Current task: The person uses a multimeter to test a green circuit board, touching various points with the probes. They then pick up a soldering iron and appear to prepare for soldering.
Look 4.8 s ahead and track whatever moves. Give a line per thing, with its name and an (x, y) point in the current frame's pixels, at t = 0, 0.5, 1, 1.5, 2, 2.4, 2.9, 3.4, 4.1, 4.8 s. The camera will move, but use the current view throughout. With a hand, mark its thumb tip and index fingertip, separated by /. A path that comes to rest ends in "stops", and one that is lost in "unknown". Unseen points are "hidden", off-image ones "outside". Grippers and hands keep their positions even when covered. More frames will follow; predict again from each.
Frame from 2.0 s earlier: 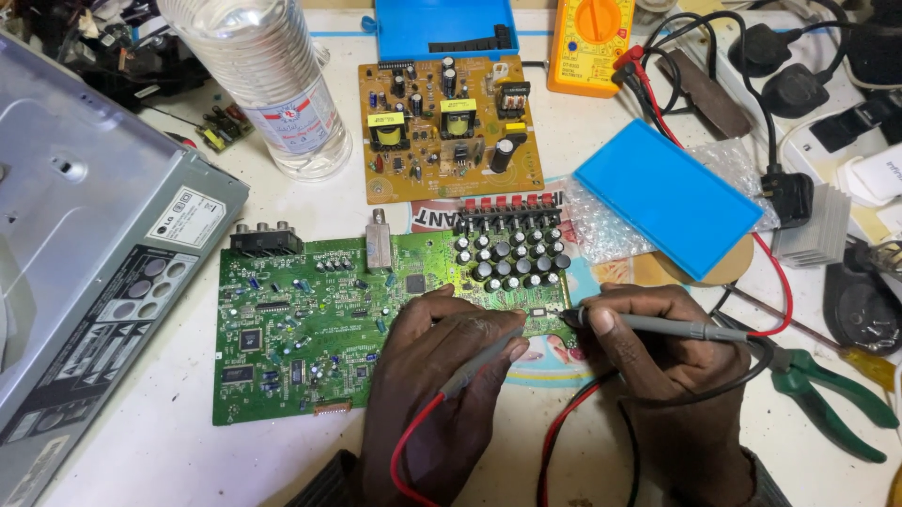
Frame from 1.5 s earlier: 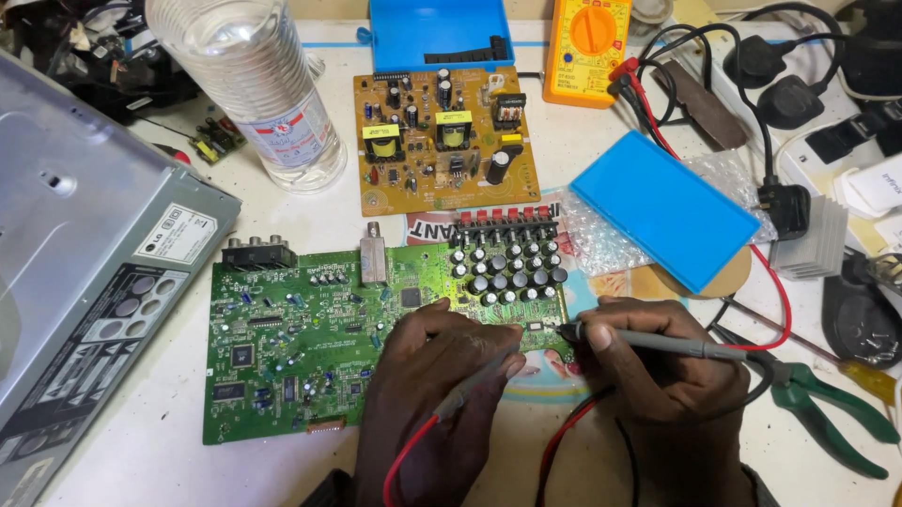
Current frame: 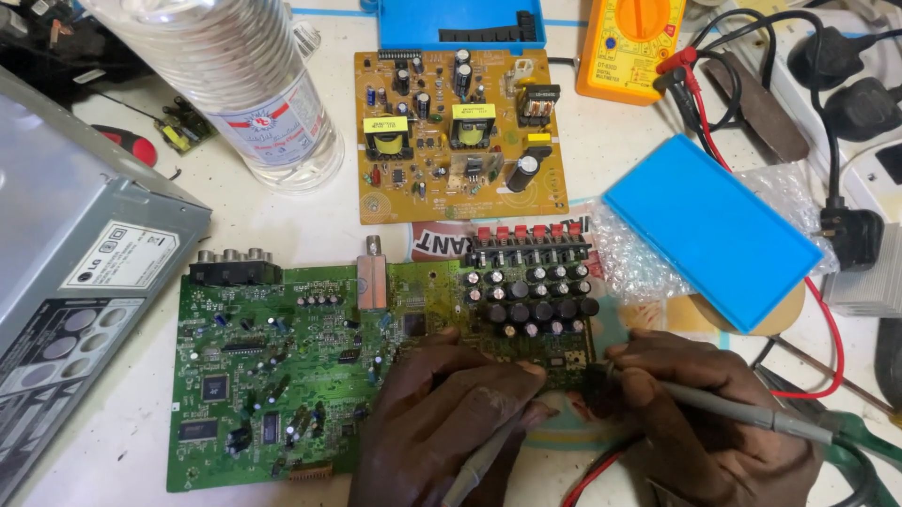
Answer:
grey multimeter probe with red lead: (482, 459) (486, 456) (486, 463) (489, 460) (491, 459) (491, 457) (491, 456) (492, 449) (496, 458) (497, 472)
grey multimeter probe with black lead: (719, 406) (714, 403) (704, 401) (704, 401) (704, 398) (702, 395) (701, 394) (705, 395) (709, 408) (714, 418)
left hand: (551, 406)/(541, 386) (555, 411)/(544, 384) (541, 439)/(551, 402) (539, 445)/(550, 402) (541, 447)/(552, 400) (541, 440)/(551, 397) (542, 437)/(553, 405) (540, 439)/(549, 394) (544, 465)/(551, 416) (548, 489)/(555, 443)
right hand: (636, 368)/(635, 361) (633, 373)/(635, 362) (637, 376)/(628, 375) (638, 376)/(631, 377) (639, 374)/(630, 375) (639, 374)/(632, 369) (636, 372)/(631, 370) (638, 375)/(627, 373) (639, 389)/(634, 392) (638, 399)/(636, 403)

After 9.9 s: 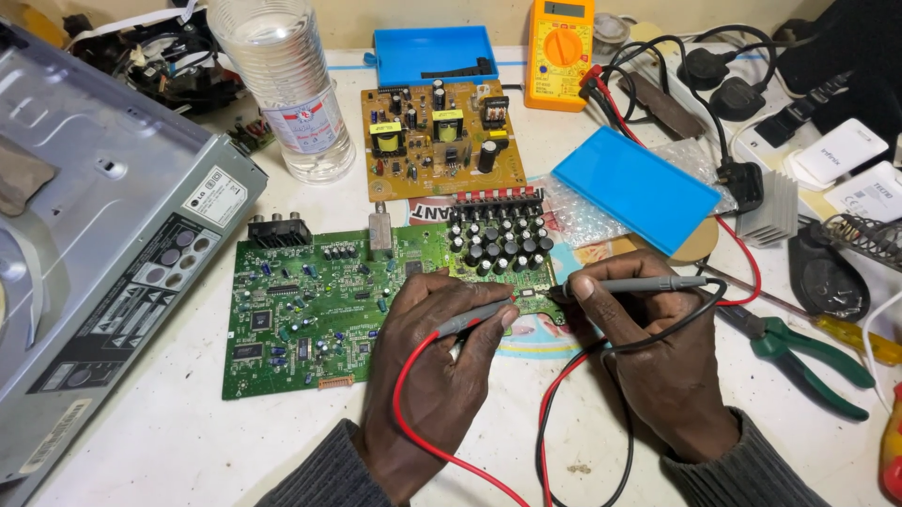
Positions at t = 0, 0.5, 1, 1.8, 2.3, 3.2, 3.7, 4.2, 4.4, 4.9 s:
grey multimeter probe with black lead: (629, 284) (629, 284) (629, 284) (634, 286) (647, 291) (606, 340) (611, 356) (595, 336) (593, 334) (589, 329)
left hand: (510, 311)/(513, 295) (508, 310)/(513, 298) (508, 311)/(513, 294) (496, 293)/(504, 282) (500, 278)/(504, 267) (463, 309)/(473, 332) (449, 335)/(498, 332) (480, 317)/(520, 337) (494, 315)/(519, 324) (452, 343)/(494, 335)
right hand: (580, 280)/(583, 285) (580, 280)/(581, 286) (580, 280)/(582, 286) (586, 276)/(584, 281) (591, 281)/(593, 271) (639, 347)/(612, 322) (663, 366)/(628, 338) (637, 343)/(610, 326) (637, 341)/(609, 323) (629, 339)/(605, 315)

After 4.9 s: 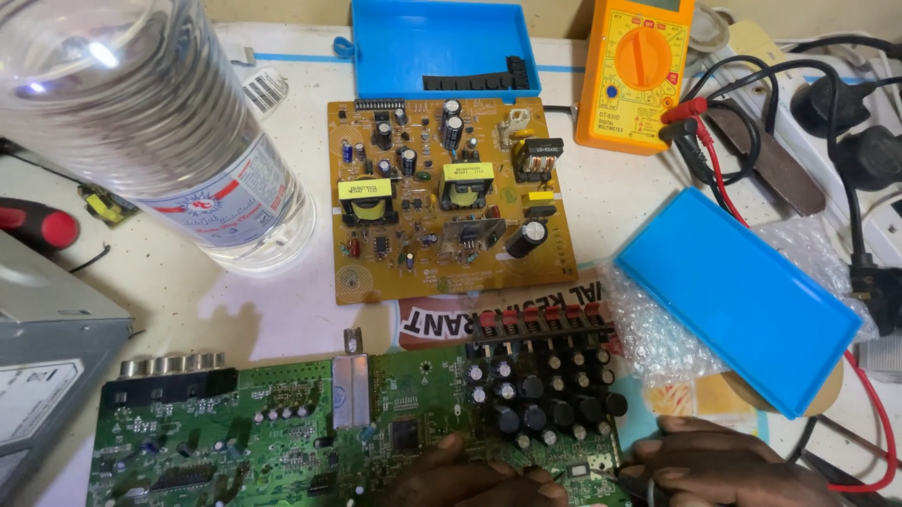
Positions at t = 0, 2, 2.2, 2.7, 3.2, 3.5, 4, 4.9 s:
left hand: (447, 455)/(507, 463) (540, 504)/(563, 487) (452, 449)/(517, 468) (499, 481)/(546, 492) (513, 486)/(551, 489) (546, 501)/(562, 487) (554, 506)/(564, 482) (465, 463)/(527, 476)

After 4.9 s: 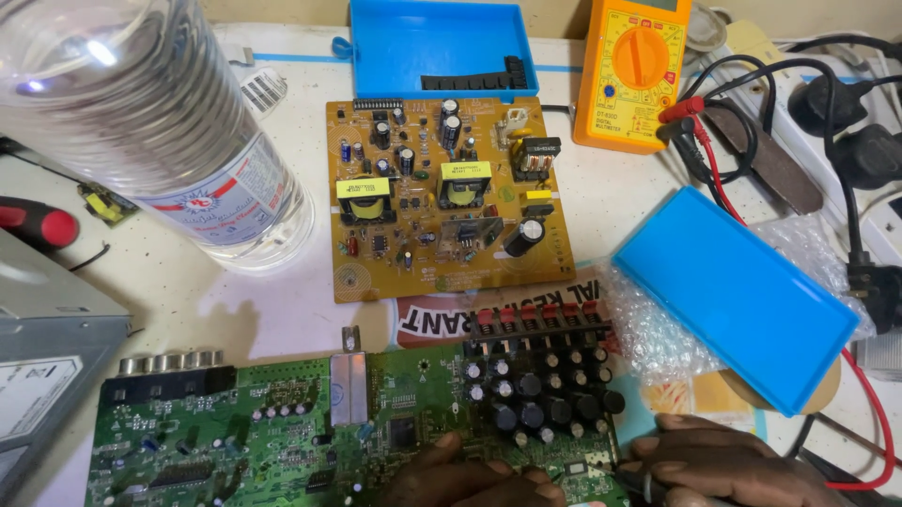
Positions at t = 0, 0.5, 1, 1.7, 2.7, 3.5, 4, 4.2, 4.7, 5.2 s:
grey multimeter probe with black lead: (641, 480) (644, 481) (643, 481) (733, 503) outside outside stops
left hand: (464, 460)/(525, 473) (450, 440)/(479, 468) (491, 464)/(547, 487) (517, 483)/(535, 484) outside outside outside outside outside outside
right hand: (690, 506)/(655, 457) (685, 504)/(654, 455) (682, 505)/(652, 459) (683, 500)/(650, 454) (681, 490)/(666, 487) outside stops

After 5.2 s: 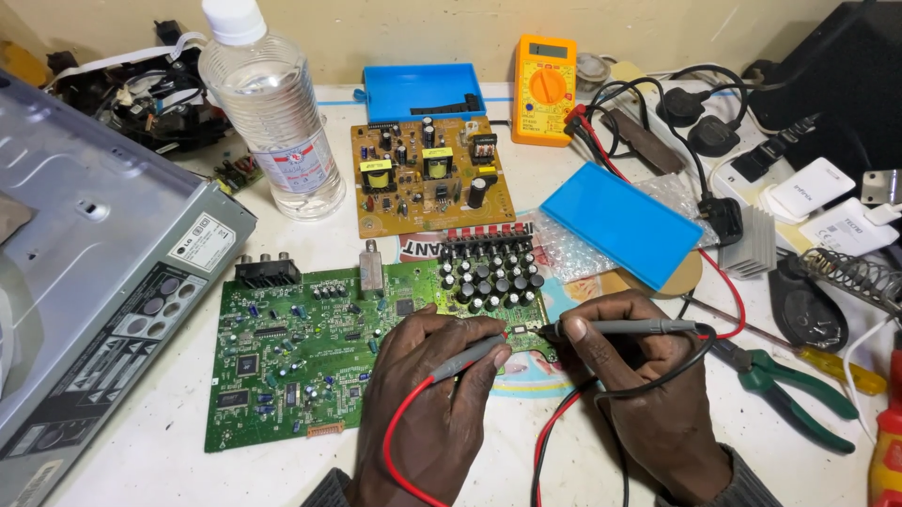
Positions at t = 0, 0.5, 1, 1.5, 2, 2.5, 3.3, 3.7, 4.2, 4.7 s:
grey multimeter probe with red lead: (467, 356) (467, 356) (467, 357) (467, 357) (466, 357) (464, 356) (563, 437) (707, 279) (697, 231) (697, 231)
grey multimeter probe with black lead: (622, 327) (623, 325) (623, 326) (622, 326) (622, 325) (624, 325) (630, 399) (765, 256) (644, 209) (644, 209)
left hand: (498, 352)/(500, 327) (497, 352)/(500, 325) (498, 351)/(499, 327) (499, 351)/(498, 329) (497, 351)/(500, 328) (496, 350)/(498, 329) (556, 409)/(540, 408) (585, 429)/(573, 355) (567, 425)/(563, 367) (557, 414)/(558, 375)
right hand: (574, 318)/(570, 327) (574, 318)/(570, 325) (574, 317)/(571, 327) (574, 319)/(570, 326) (575, 318)/(571, 325) (576, 317)/(573, 325) (573, 441)/(562, 380) (689, 284)/(701, 257) (856, 332)/(833, 231) outside

